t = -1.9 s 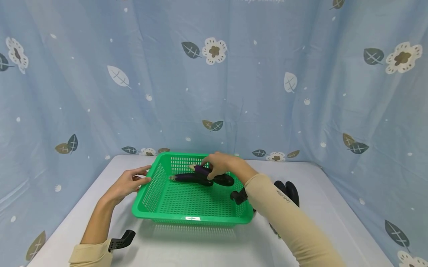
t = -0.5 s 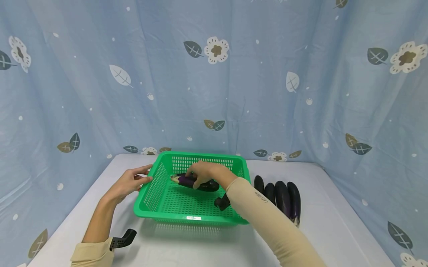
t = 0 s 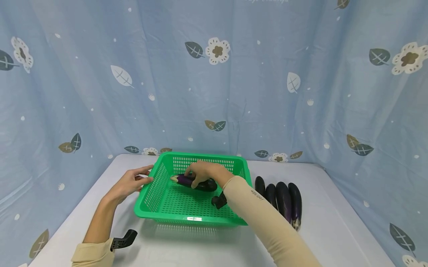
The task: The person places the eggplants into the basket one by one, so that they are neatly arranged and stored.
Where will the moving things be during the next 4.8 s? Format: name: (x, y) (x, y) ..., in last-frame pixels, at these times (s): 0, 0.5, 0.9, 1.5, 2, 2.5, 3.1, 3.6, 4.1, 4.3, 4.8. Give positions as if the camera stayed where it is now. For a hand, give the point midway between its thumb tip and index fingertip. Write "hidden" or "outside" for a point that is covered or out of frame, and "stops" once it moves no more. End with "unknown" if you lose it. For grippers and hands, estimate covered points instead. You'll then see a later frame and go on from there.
right hand: (185, 184) (186, 186) (186, 187) (185, 189) (184, 190) (185, 188) (187, 188) (190, 187) (195, 187) (196, 188) (207, 185)

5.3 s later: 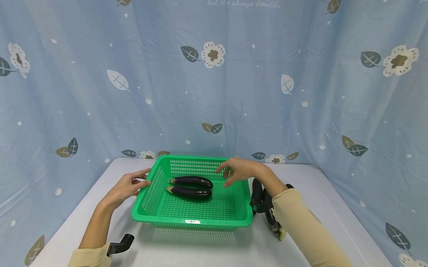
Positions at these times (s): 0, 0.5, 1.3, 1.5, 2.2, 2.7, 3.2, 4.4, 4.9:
right hand: (218, 182) (232, 183) (258, 188) (264, 190) (286, 192) (292, 194) (293, 195) (294, 198) (294, 199)

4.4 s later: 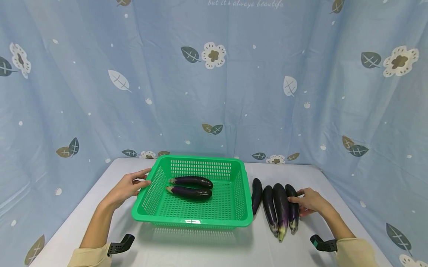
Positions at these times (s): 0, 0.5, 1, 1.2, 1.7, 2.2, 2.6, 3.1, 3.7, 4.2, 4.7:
slender dark purple eggplant: (294, 207) (293, 207) (295, 205) (296, 204) (292, 198) (285, 190) (277, 184) (266, 177) (247, 174) (235, 176) (222, 182)
right hand: (294, 199) (294, 199) (296, 197) (296, 195) (292, 189) (284, 182) (276, 175) (263, 166) (243, 162) (230, 166) (215, 172)

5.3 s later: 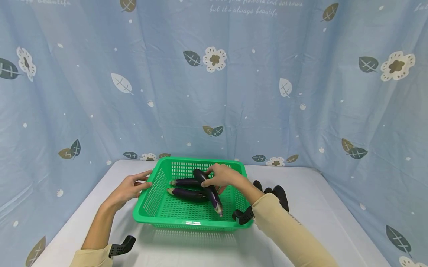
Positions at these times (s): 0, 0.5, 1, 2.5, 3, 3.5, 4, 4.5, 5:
slender dark purple eggplant: (210, 191) (202, 195) (196, 201) (189, 208) stops
right hand: (201, 181) (192, 187) (185, 197) (178, 203) (184, 202) (190, 200) (199, 195) (208, 188) (219, 180)

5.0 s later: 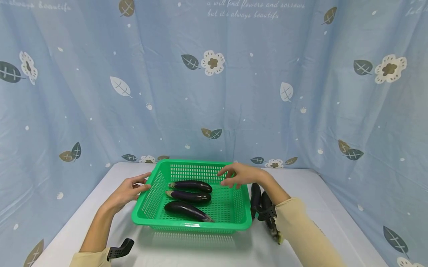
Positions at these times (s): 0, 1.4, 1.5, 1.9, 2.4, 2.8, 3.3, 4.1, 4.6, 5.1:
right hand: (218, 182) (258, 186) (261, 187) (269, 191) (275, 194) (281, 196) (281, 201) stops

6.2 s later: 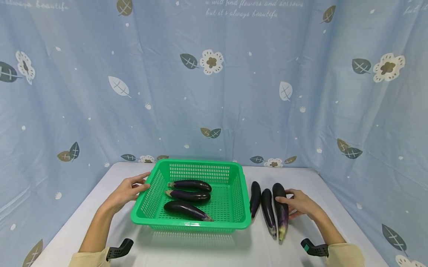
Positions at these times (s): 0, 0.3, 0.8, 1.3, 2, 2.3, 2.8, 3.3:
large eggplant with green stem: (282, 211) (282, 208) (281, 205) (279, 199) (277, 193) (275, 188) (271, 184) (262, 180)
right hand: (281, 197) (281, 196) (280, 192) (278, 188) (274, 182) (271, 179) (267, 172) (258, 168)

